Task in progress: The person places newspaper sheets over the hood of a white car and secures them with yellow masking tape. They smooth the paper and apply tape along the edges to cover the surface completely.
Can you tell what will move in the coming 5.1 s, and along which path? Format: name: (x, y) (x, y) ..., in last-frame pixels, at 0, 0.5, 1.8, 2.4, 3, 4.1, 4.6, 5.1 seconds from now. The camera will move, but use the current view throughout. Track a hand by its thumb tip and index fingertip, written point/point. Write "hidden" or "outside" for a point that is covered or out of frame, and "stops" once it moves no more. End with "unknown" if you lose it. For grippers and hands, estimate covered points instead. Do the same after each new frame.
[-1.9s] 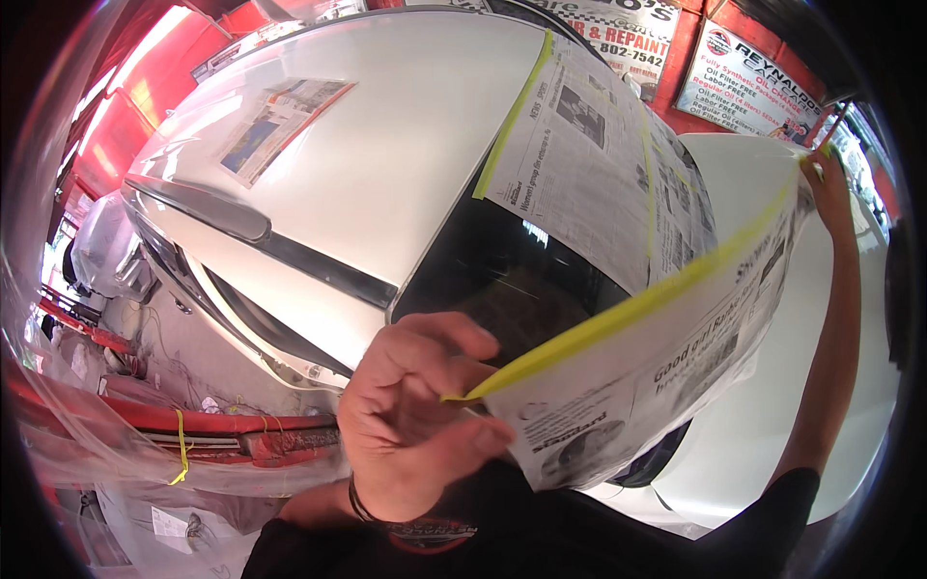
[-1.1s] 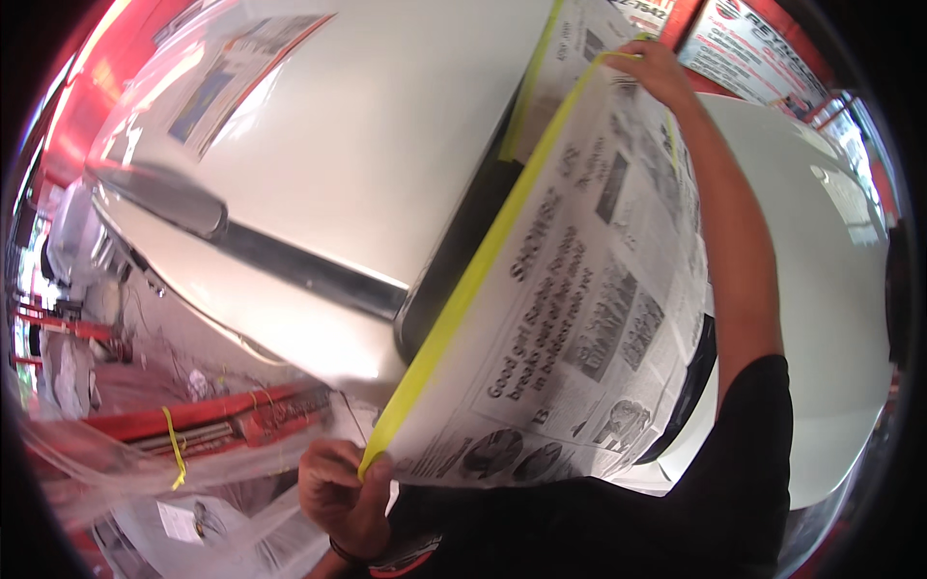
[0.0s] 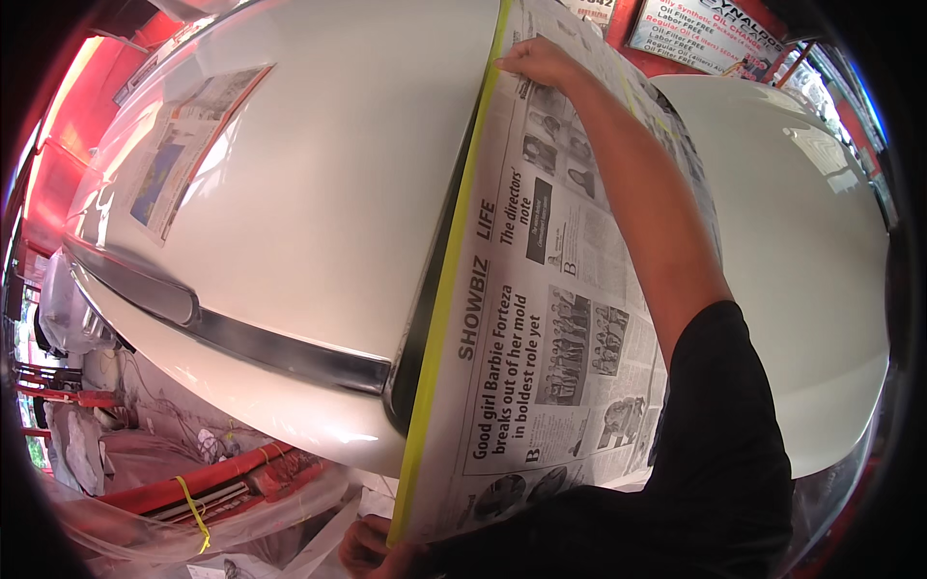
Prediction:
Showbiz Life newspaper sheet with yellow taped edge: (558, 289) (556, 288) (550, 278) (554, 288) (546, 306) (555, 322) (549, 339) (532, 375)
roll of yellow masking tape: hidden hidden (539, 49) (525, 64) (525, 92) (528, 118) (521, 161) (503, 217)
left hand: (407, 542)/(388, 553) (416, 539)/(395, 552) (403, 520)/(385, 537) (399, 514)/(384, 528) (400, 517)/(385, 529) (386, 505)/(374, 518) (380, 502)/(371, 518) (349, 497)/(358, 510)
right hand: (493, 66)/(507, 71) (487, 63)/(503, 67) (490, 62)/(494, 63) (492, 87)/(480, 82) (501, 126)/(476, 114) (503, 159)/(476, 134) (502, 210)/(465, 180) (486, 267)/(443, 237)

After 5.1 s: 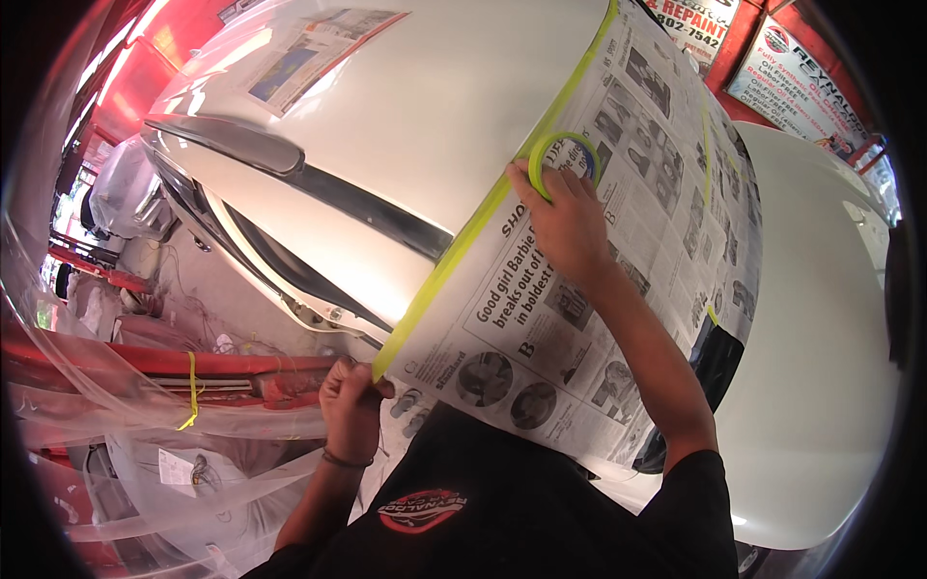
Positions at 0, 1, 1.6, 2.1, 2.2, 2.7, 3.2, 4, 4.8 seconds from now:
Showbiz Life newspaper sheet with yellow taped edge: (558, 297) (521, 303) (578, 248) (570, 269) (563, 285) (578, 252) (575, 247) (619, 238) (615, 250)
roll of yellow masking tape: (565, 165) (565, 187) (535, 218) (565, 143) (549, 164) (500, 243) (489, 242) (510, 270) (651, 366)
left hand: (359, 366)/(360, 383) (413, 338)/(400, 349) (406, 338)/(390, 349) (401, 332)/(392, 346) (401, 331)/(392, 344) (410, 329)/(404, 341) (407, 331)/(406, 343) (438, 287)/(422, 223) (616, 89)/(582, 48)
right hand: (542, 203)/(515, 166) (553, 231)/(511, 192) (513, 262)/(480, 237) (545, 185)/(517, 170) (529, 207)/(500, 191) (481, 292)/(452, 258) (476, 300)/(446, 267) (460, 314)/(460, 268) (603, 365)/(622, 335)

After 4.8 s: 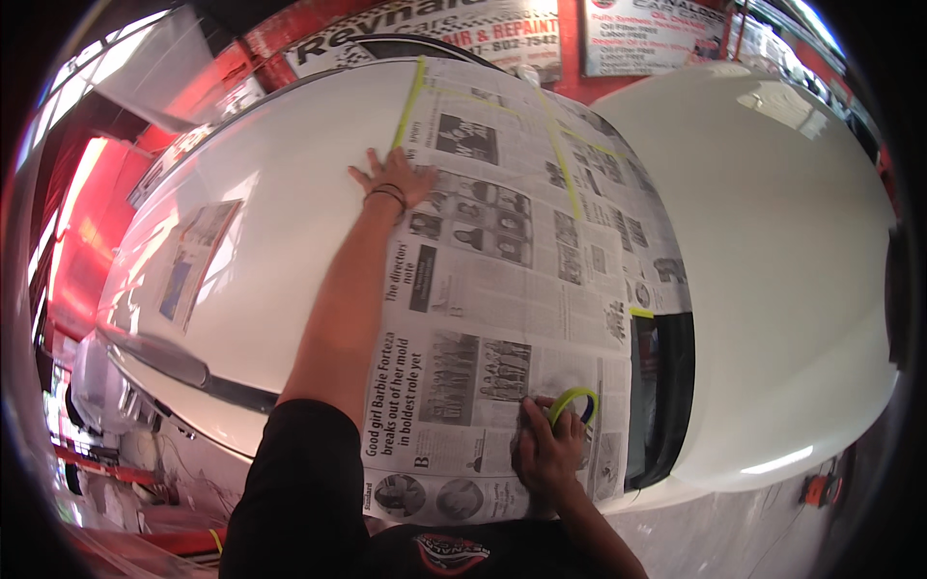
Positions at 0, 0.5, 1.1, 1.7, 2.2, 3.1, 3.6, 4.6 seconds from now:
Showbiz Life newspaper sheet with yellow taped edge: (492, 326) (464, 317) (496, 307) (461, 321) (466, 349) (479, 318) stops
roll of yellow masking tape: (574, 411) (575, 407) (585, 415) (586, 456) (616, 464) (607, 465) (590, 401) (616, 413)
left hand: (431, 173)/(390, 150) (408, 247)/(396, 204) (372, 393)/(386, 345) (342, 470)/(366, 406) (377, 503)/(399, 433) (541, 476)/(552, 438) (557, 438)/(571, 423) (602, 458)/(619, 442)
right hand: (527, 433)/(528, 401) (531, 432)/(530, 402) (544, 442)/(549, 412) (545, 512)/(555, 461) (574, 510)/(583, 467) (660, 438)/(635, 412) (624, 423)/(643, 381) (633, 437)/(646, 417)

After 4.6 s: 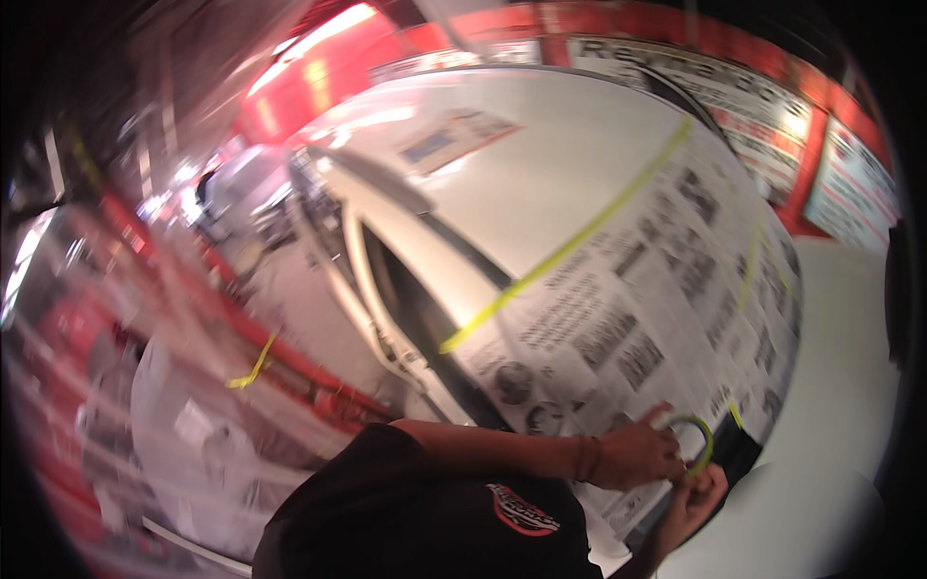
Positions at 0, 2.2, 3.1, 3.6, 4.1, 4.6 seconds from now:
roll of yellow masking tape: (687, 444) (693, 370) (655, 480) (717, 474) (663, 450) (657, 445)
left hand: (653, 472)/(674, 467) (690, 338)/(707, 339) (637, 496)/(661, 489) (674, 472)/(696, 462) (648, 439)/(655, 428) (639, 429)/(650, 421)
right hand: (682, 477)/(699, 468) (681, 408)/(713, 383) (647, 505)/(663, 502) (699, 486)/(693, 479) (636, 457)/(645, 458) (628, 454)/(641, 449)

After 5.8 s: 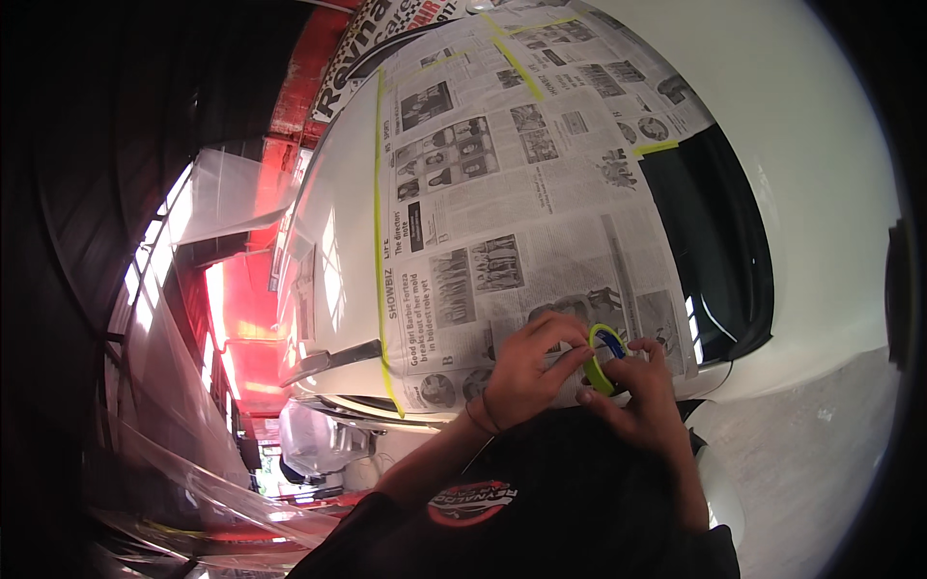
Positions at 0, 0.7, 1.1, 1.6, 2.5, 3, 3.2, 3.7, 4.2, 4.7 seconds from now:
roll of yellow masking tape: (607, 358) (467, 360) (460, 305) (455, 304) (596, 44) (610, 67) (607, 69) (599, 77) stops
left hand: (586, 355)/(582, 346) (466, 349)/(457, 338) (441, 317)/(431, 311) (438, 309)/(428, 308) (385, 150)/(383, 158) (394, 154)/(384, 159) (389, 157)/(374, 149) (471, 134)/(437, 121) (563, 119)/(525, 95) (605, 117)/(568, 89)
right hand: (584, 401)/(599, 380) (475, 403)/(477, 380) (472, 324)/(462, 313) (475, 313)/(466, 311) (585, 41)/(610, 46) (594, 64)/(621, 70) (589, 66)/(619, 71) (586, 83)/(607, 79) stops

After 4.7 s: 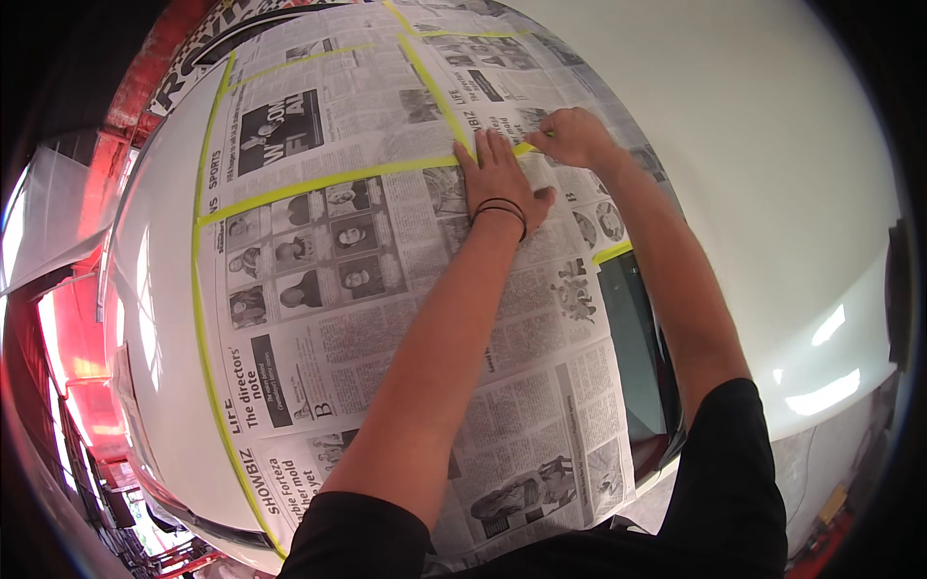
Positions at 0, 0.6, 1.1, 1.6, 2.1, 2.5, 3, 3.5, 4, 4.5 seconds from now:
roll of yellow masking tape: (545, 139) (620, 327) (636, 429) (653, 487) (673, 490) (646, 486) (604, 519) (568, 535) (549, 543) (537, 533)
left hand: (544, 189)/(500, 136) (598, 204)/(562, 155) (354, 188)/(310, 166) (284, 200)/(243, 181) (271, 288)/(208, 258) (536, 532)/(533, 495) (582, 538)/(603, 516) (555, 557)/(580, 539) (558, 573)/(582, 557) (558, 561)/(569, 542)
right hand: (527, 138)/(547, 138) (635, 335)/(626, 356) (649, 430)/(641, 453) (670, 489)/(652, 504) (685, 504)/(663, 503) (638, 518)/(637, 502) (616, 545)/(645, 514) (581, 562)/(603, 537) (576, 554)/(584, 545) (573, 541)/(576, 524)

